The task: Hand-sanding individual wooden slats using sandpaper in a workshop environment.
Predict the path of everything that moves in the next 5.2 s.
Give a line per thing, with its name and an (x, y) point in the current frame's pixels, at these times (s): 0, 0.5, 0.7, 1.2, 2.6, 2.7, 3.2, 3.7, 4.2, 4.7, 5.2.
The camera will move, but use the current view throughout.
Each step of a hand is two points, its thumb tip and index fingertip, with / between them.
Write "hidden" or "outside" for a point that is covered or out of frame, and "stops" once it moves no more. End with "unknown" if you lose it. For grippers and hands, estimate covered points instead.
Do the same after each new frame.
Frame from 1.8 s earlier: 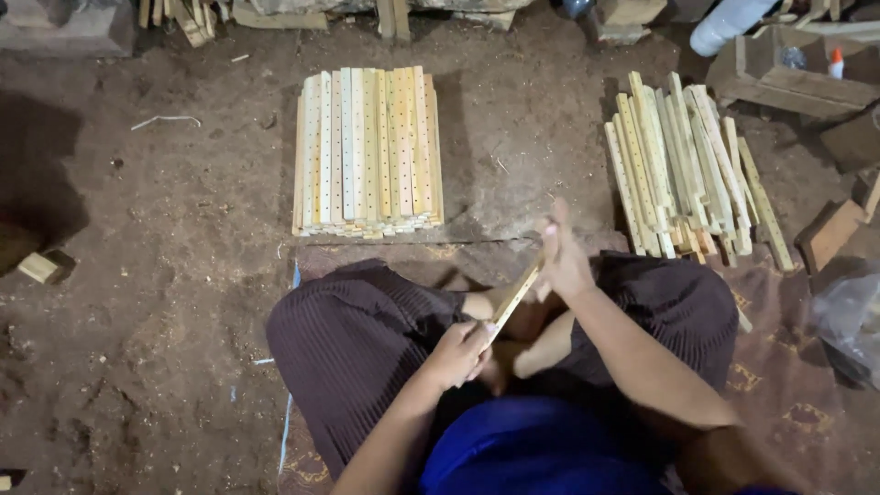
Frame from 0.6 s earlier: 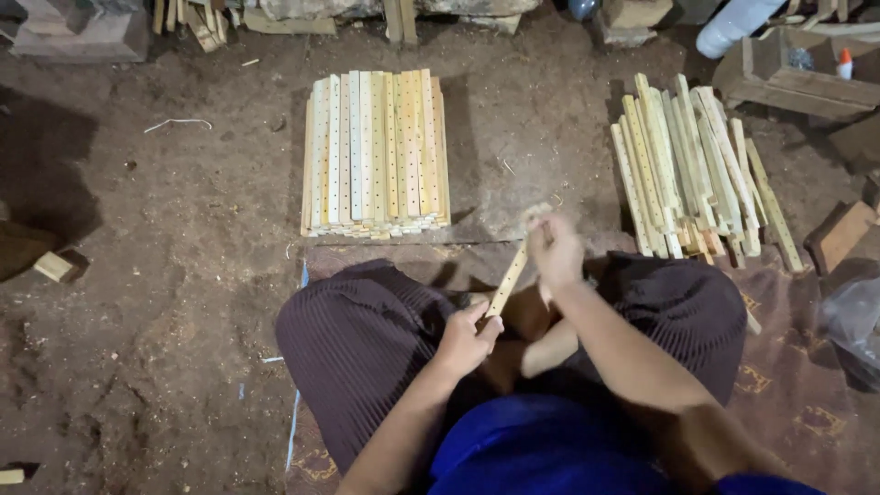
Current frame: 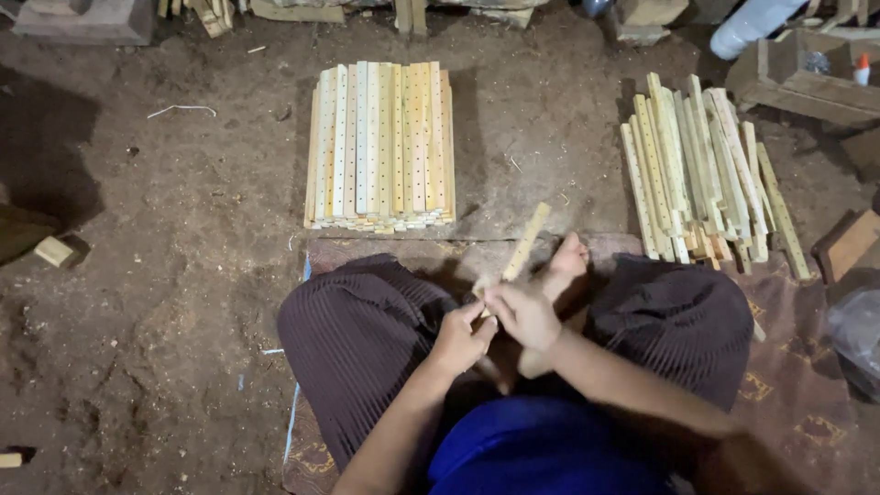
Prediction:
tan wooden slat with drilled holes: (514, 265) (518, 264) (525, 270) (516, 267) (450, 237) (468, 246) (506, 289) (508, 294) (507, 294) (513, 292) (516, 274)
small folded piece of sandpaper: (485, 286) (487, 284) (547, 234) (526, 237) (518, 260) (509, 252) (519, 239) (529, 242) (525, 244) (553, 217) (486, 295)
left hand: (494, 325)/(494, 309) (491, 318)/(493, 303) (494, 320)/(495, 305) (494, 317)/(491, 314) (457, 267)/(460, 256) (471, 282)/(471, 266) (496, 318)/(505, 310) (501, 323)/(500, 330) (499, 325)/(497, 336) (500, 326)/(504, 307) (493, 312)/(499, 330)
right hand: (493, 289)/(495, 277) (493, 283)/(499, 277) (532, 239)/(540, 229) (514, 246)/(517, 240) (517, 259)/(516, 255) (517, 258)/(517, 246) (522, 251)/(523, 244) (526, 243)/(529, 242) (525, 254)/(530, 259) (556, 215)/(560, 207) (500, 290)/(493, 276)

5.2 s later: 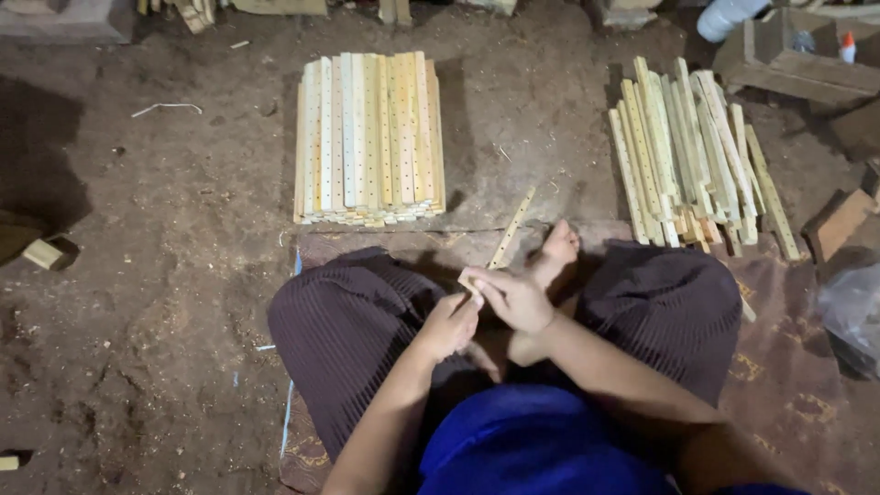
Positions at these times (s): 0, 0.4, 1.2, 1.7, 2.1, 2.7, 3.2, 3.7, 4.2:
tan wooden slat with drilled holes: (498, 258) (494, 260) (502, 265) (497, 265) (500, 260) (498, 268) (496, 265) (488, 230) (389, 146)
small folded piece of sandpaper: (469, 281) (477, 267) (536, 196) (520, 204) (515, 206) (522, 219) (518, 215) (551, 183) (409, 133)
left hand: (476, 297)/(483, 315) (478, 297)/(485, 310) (484, 311)/(489, 314) (484, 309)/(478, 321) (478, 314)/(483, 312) (482, 297)/(487, 316) (482, 307)/(477, 312) (472, 288)/(469, 299) (398, 196)/(389, 192)
right hand: (482, 275)/(475, 261) (486, 262)/(482, 248) (532, 198)/(532, 198) (519, 212)/(519, 207) (512, 213)/(517, 217) (514, 225)/(520, 209) (509, 224)/(512, 215) (528, 180)/(551, 175) (403, 153)/(412, 138)

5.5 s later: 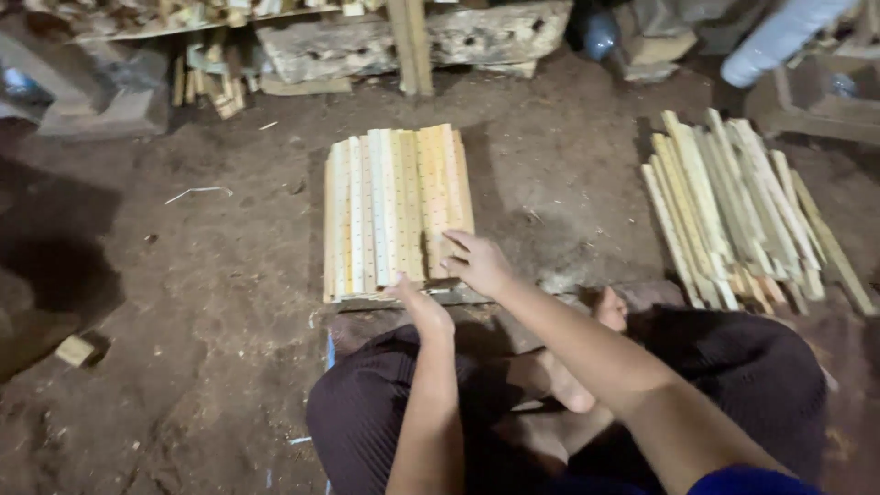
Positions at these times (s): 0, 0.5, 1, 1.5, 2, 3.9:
pale yellow wooden slat with drilled holes: (694, 190) (694, 190) (694, 190) (700, 168) (716, 162) (547, 347)
small folded piece of sandpaper: (452, 246) (737, 245) (770, 208) (819, 188) (824, 185) (568, 283)
left hand: (396, 266)/(387, 266) (616, 301)/(589, 283) (741, 244)/(730, 230) (729, 201)/(716, 206) (747, 195)/(742, 206) (548, 416)/(550, 417)
right hand: (444, 266)/(446, 236) (720, 254)/(736, 253) (819, 209)/(779, 217) (822, 181)/(817, 195) (818, 181)/(816, 191) (571, 301)/(562, 275)

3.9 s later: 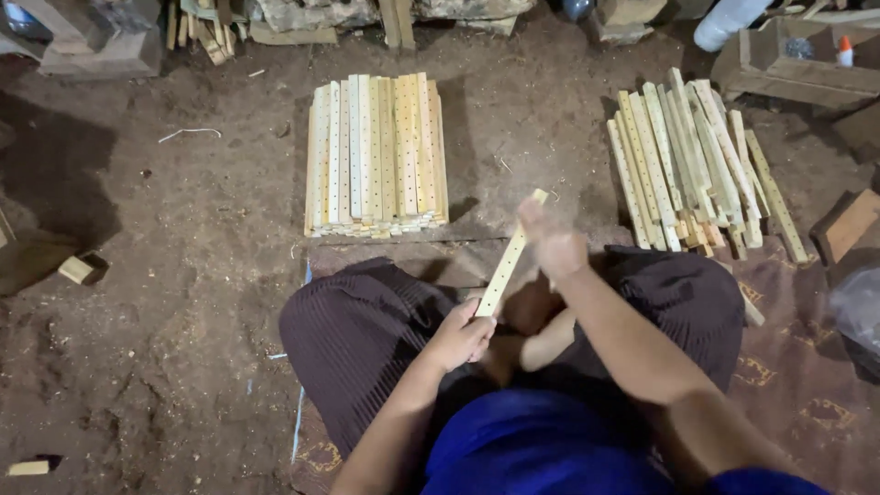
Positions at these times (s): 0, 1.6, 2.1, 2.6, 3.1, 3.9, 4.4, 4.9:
pale yellow wooden slat with drilled holes: (505, 271) (506, 274) (486, 265) (491, 272) (496, 277) (501, 281) (494, 281) (498, 275)
small folded piece of sandpaper: (531, 216) (540, 198) (484, 277) (481, 282) (482, 274) (533, 212) (525, 205) (529, 205)
left hand: (492, 319)/(494, 321) (492, 311)/(497, 320) (477, 300)/(482, 299) (482, 311)/(484, 308) (488, 315)/(485, 325) (491, 301)/(487, 324) (489, 313)/(486, 297) (489, 312)/(489, 300)
right hand: (532, 234)/(525, 208) (548, 198)/(529, 182) (504, 283)/(479, 264) (496, 289)/(476, 272) (487, 290)/(472, 259) (547, 243)/(526, 196) (542, 232)/(521, 192) (536, 221)/(530, 193)

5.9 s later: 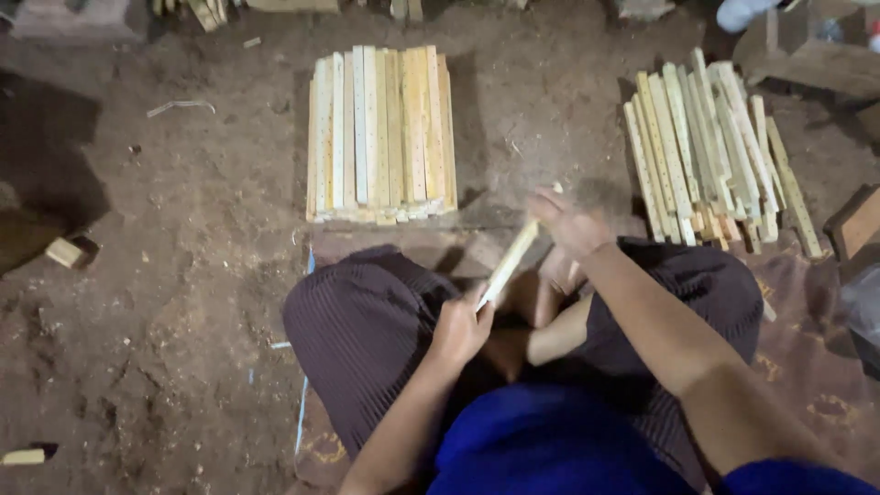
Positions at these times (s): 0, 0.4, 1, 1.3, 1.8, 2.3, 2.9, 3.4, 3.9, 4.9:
pale yellow wooden slat with drilled holes: (512, 260) (527, 222) (478, 207) (503, 223) (507, 241) (516, 253) (512, 248) (518, 275) (508, 266) (516, 255)
small folded piece of sandpaper: (540, 209) (537, 238) (506, 269) (501, 261) (505, 238) (531, 217) (515, 236) (564, 187) (503, 259) (520, 244)
left hand: (490, 300)/(487, 283) (474, 274)/(479, 250) (480, 264)/(482, 261) (494, 284)/(488, 289) (499, 303)/(492, 295) (497, 311)/(489, 311) (498, 308)/(493, 303) (500, 304)/(512, 312) (499, 298)/(496, 323) (494, 314)/(497, 315)
right hand: (545, 235)/(526, 198) (528, 234)/(536, 239) (501, 281)/(519, 280) (517, 271)/(495, 245) (515, 240)/(504, 221) (538, 220)/(524, 213) (525, 249)/(501, 225) (562, 188)/(552, 173) (512, 268)/(494, 246) (516, 252)/(496, 233)

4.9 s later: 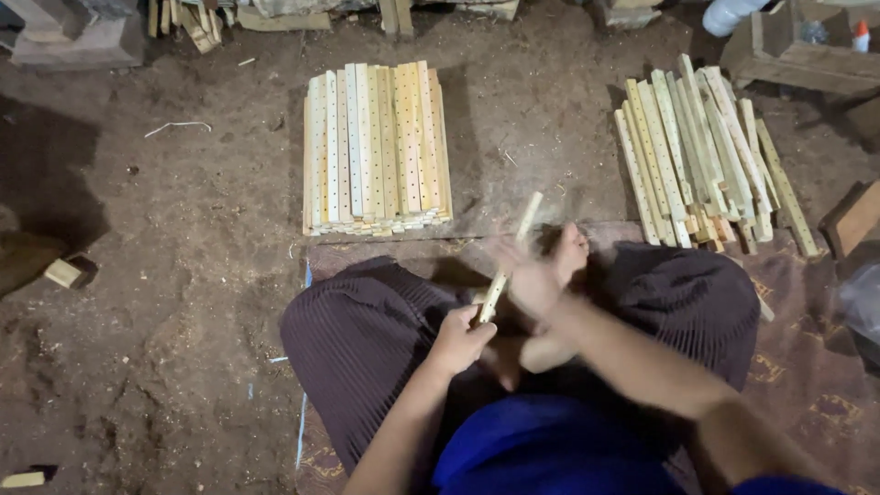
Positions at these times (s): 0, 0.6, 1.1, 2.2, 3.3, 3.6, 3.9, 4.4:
pale yellow wooden slat with drilled holes: (507, 267) (499, 260) (502, 265) (503, 258) (393, 143) (379, 132) stops
small folded piece of sandpaper: (512, 256) (491, 276) (495, 256) (478, 275) (417, 150) (396, 148) (392, 146) (408, 161)
left hand: (488, 326)/(491, 326) (488, 321)/(487, 316) (486, 320)/(484, 319) (477, 314)/(479, 307) (360, 218)/(362, 220) (320, 182)/(342, 189) (307, 183)/(329, 176) (337, 189)/(351, 198)
right hand: (508, 263)/(487, 245) (513, 288)/(484, 255) (511, 274)/(498, 240) (499, 292)/(470, 267) (399, 159)/(407, 142) (387, 152)/(390, 138) (388, 155)/(387, 139) (404, 167)/(401, 145)

